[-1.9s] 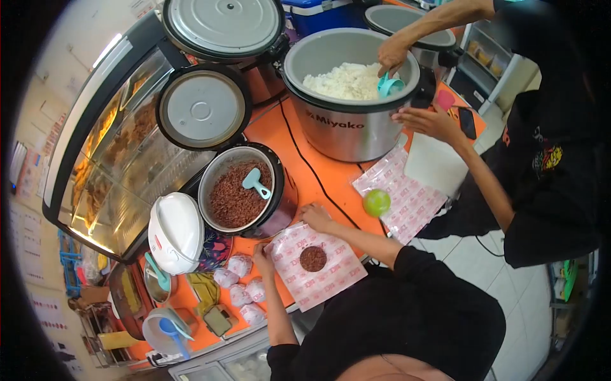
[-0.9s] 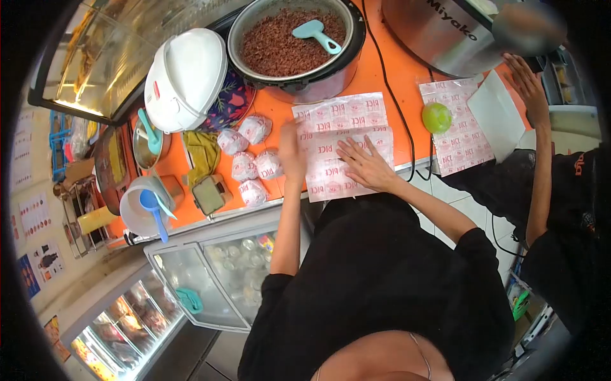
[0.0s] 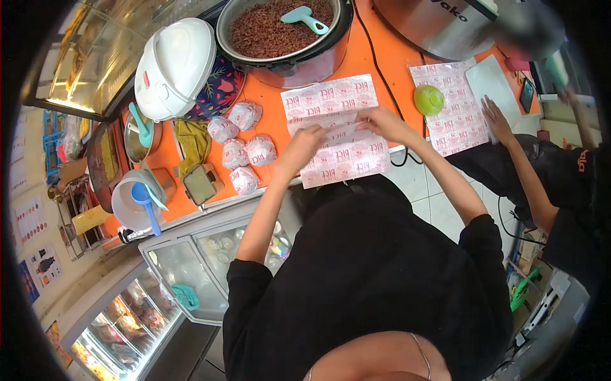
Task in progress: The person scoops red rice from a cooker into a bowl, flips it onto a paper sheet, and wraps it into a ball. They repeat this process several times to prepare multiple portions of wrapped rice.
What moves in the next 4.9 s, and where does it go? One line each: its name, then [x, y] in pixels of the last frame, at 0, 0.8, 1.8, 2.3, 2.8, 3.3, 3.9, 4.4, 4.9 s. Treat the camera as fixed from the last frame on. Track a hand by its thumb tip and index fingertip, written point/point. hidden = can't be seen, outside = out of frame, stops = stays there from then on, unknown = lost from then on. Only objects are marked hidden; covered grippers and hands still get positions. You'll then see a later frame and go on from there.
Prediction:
green plastic bowl: [429, 100] [429, 100] [429, 100] [429, 100] [429, 100] [429, 100] [435, 100] [388, 96] [283, 131]
pink printed paper wrapper with red rice: [339, 131] [341, 140] [351, 140] [357, 134] [342, 151] [269, 180] [262, 169] stops
left hand: [326, 146]/[327, 133] [322, 152]/[324, 132] [337, 145]/[338, 131] [348, 125]/[339, 115] [334, 118]/[328, 103] [260, 186]/[246, 181] [311, 164]/[287, 147] [362, 145]/[341, 105] [271, 154]/[273, 127]
right hand: [361, 130]/[360, 120] [365, 155]/[359, 133] [346, 155]/[361, 124] [360, 135]/[351, 110] [341, 142]/[326, 110] [263, 167]/[272, 157] [395, 99]/[403, 73] [385, 116]/[408, 84] [317, 26]/[317, 12]

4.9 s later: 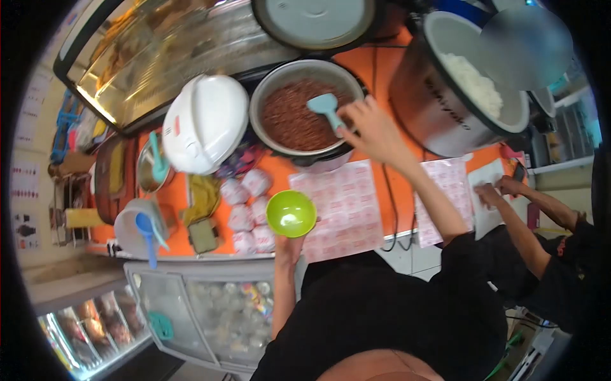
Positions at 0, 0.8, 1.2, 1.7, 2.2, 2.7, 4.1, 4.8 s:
green plastic bowl: [291, 213] [289, 175] [283, 179] [267, 169] [270, 170] [273, 171] [250, 159] [290, 96]
light blue rice paddle: [328, 110] [306, 103] [295, 92] [283, 105] [284, 130] [333, 99] [313, 121] [305, 89]
left hand: [280, 235]/[284, 208] [267, 201]/[284, 161] [258, 205]/[281, 167] [249, 193]/[266, 153] [250, 192]/[269, 159] [257, 194]/[273, 161] [231, 177]/[248, 150] [321, 105]/[274, 84]
right hand: [341, 132]/[344, 117] [312, 103]/[315, 101] [301, 82]/[305, 82] [293, 99]/[298, 97] [283, 115]/[291, 104] [326, 90]/[336, 78] [304, 117]/[319, 112] [332, 104]/[328, 88]

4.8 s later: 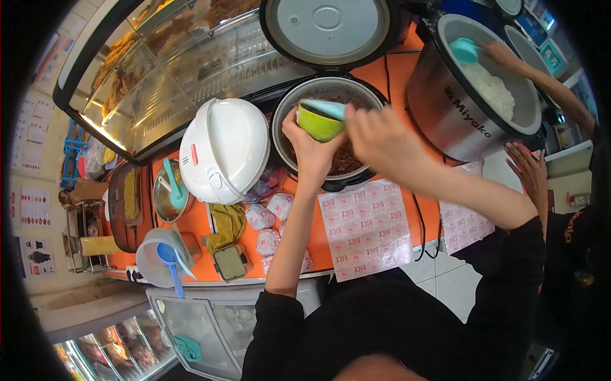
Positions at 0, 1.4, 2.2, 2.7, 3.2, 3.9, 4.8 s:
green plastic bowl: [320, 122] [290, 202] [293, 188] [286, 184] [320, 126] [321, 127] [304, 110]
light blue rice paddle: [328, 110] [329, 119] [321, 141] [337, 137] [340, 97] [329, 117] [347, 122]
left hand: [352, 129]/[299, 108] [316, 225]/[279, 184] [314, 211]/[287, 175] [310, 201]/[274, 171] [347, 135]/[299, 111] [350, 139]/[311, 107] [330, 120]/[287, 102]
right hand: [366, 129]/[361, 113] [339, 122]/[344, 114] [317, 140]/[332, 133] [334, 138]/[355, 134] [369, 113]/[376, 104] [366, 132]/[353, 124] [385, 140]/[374, 124]

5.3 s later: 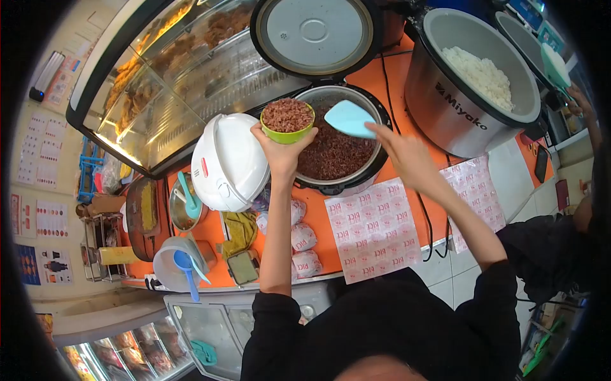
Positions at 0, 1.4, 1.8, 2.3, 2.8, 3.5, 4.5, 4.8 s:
green plastic bowl: [287, 122] [368, 231] [375, 239] [445, 205] [461, 202] stops
pink printed paper wrapper with red rice: [373, 231] [373, 231] [373, 231] [373, 231] [374, 236] [375, 240] [374, 248] [370, 235]
left hand: [317, 128]/[272, 114] [354, 252]/[344, 205] [354, 256]/[348, 205] [347, 205]/[343, 195] [339, 205]/[337, 201] [336, 234]/[335, 220] [378, 268]/[374, 250] [364, 254]/[366, 241]
right hand: [376, 141]/[365, 122] [363, 241]/[363, 222] [371, 249]/[367, 231] [434, 213]/[444, 194] [390, 193]/[386, 183] [374, 241]/[368, 228] [398, 270]/[404, 265] [393, 240]/[393, 232]

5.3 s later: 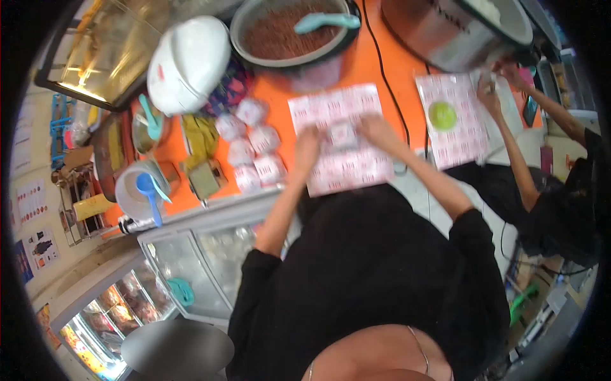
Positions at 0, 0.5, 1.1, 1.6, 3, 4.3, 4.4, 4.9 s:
green plastic bowl: [442, 115] [442, 115] [442, 115] [442, 115] hidden [372, 112] [338, 117] [271, 121]
light blue rice paddle: [325, 22] [325, 22] [325, 22] [325, 22] [325, 22] [325, 22] [325, 22] [296, 7]
pink printed paper wrapper with red rice: [341, 135] [345, 133] [355, 142] [297, 169] [250, 163] [247, 158] stops
left hand: [322, 139]/[321, 135] [323, 145]/[326, 137] [338, 149]/[338, 133] [276, 162]/[259, 120] [311, 221]/[295, 218] [386, 140]/[359, 93] [355, 152]/[332, 98] [250, 145]/[256, 89]
right hand: [363, 134]/[363, 129] [360, 132]/[356, 118] [352, 153]/[355, 127] [283, 172]/[274, 160] [251, 151]/[250, 137] [397, 128]/[405, 79] [373, 118]/[367, 64] outside

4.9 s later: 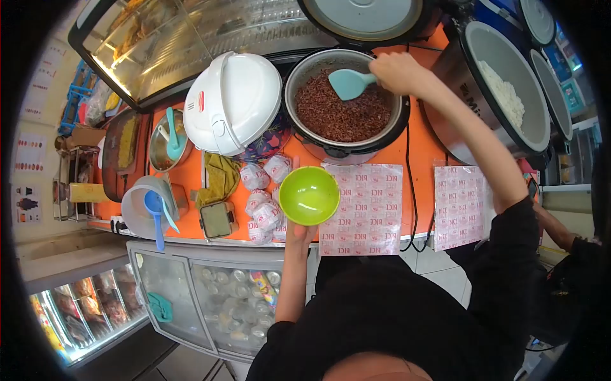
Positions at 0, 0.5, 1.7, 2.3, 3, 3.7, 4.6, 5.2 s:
green plastic bowl: [308, 196] [313, 166] [301, 155] [271, 160] [338, 88] [329, 86] [304, 176] [299, 167]
light blue rice paddle: [355, 82] [326, 88] [332, 113] [348, 103] [368, 74] [361, 89] [344, 92] [336, 114]
left hand: [298, 230]/[305, 164] [289, 184]/[303, 145] [289, 167]/[297, 139] [255, 174]/[272, 142] [367, 106]/[329, 70] [362, 104]/[317, 63] [317, 186]/[296, 148] [314, 181]/[299, 144]
right hand: [383, 79]/[384, 77] [339, 86]/[345, 82] [332, 110]/[348, 101] [345, 95]/[362, 95] [389, 99]/[398, 94] [403, 103]/[391, 91] [349, 85]/[356, 77] [333, 111]/[344, 105]

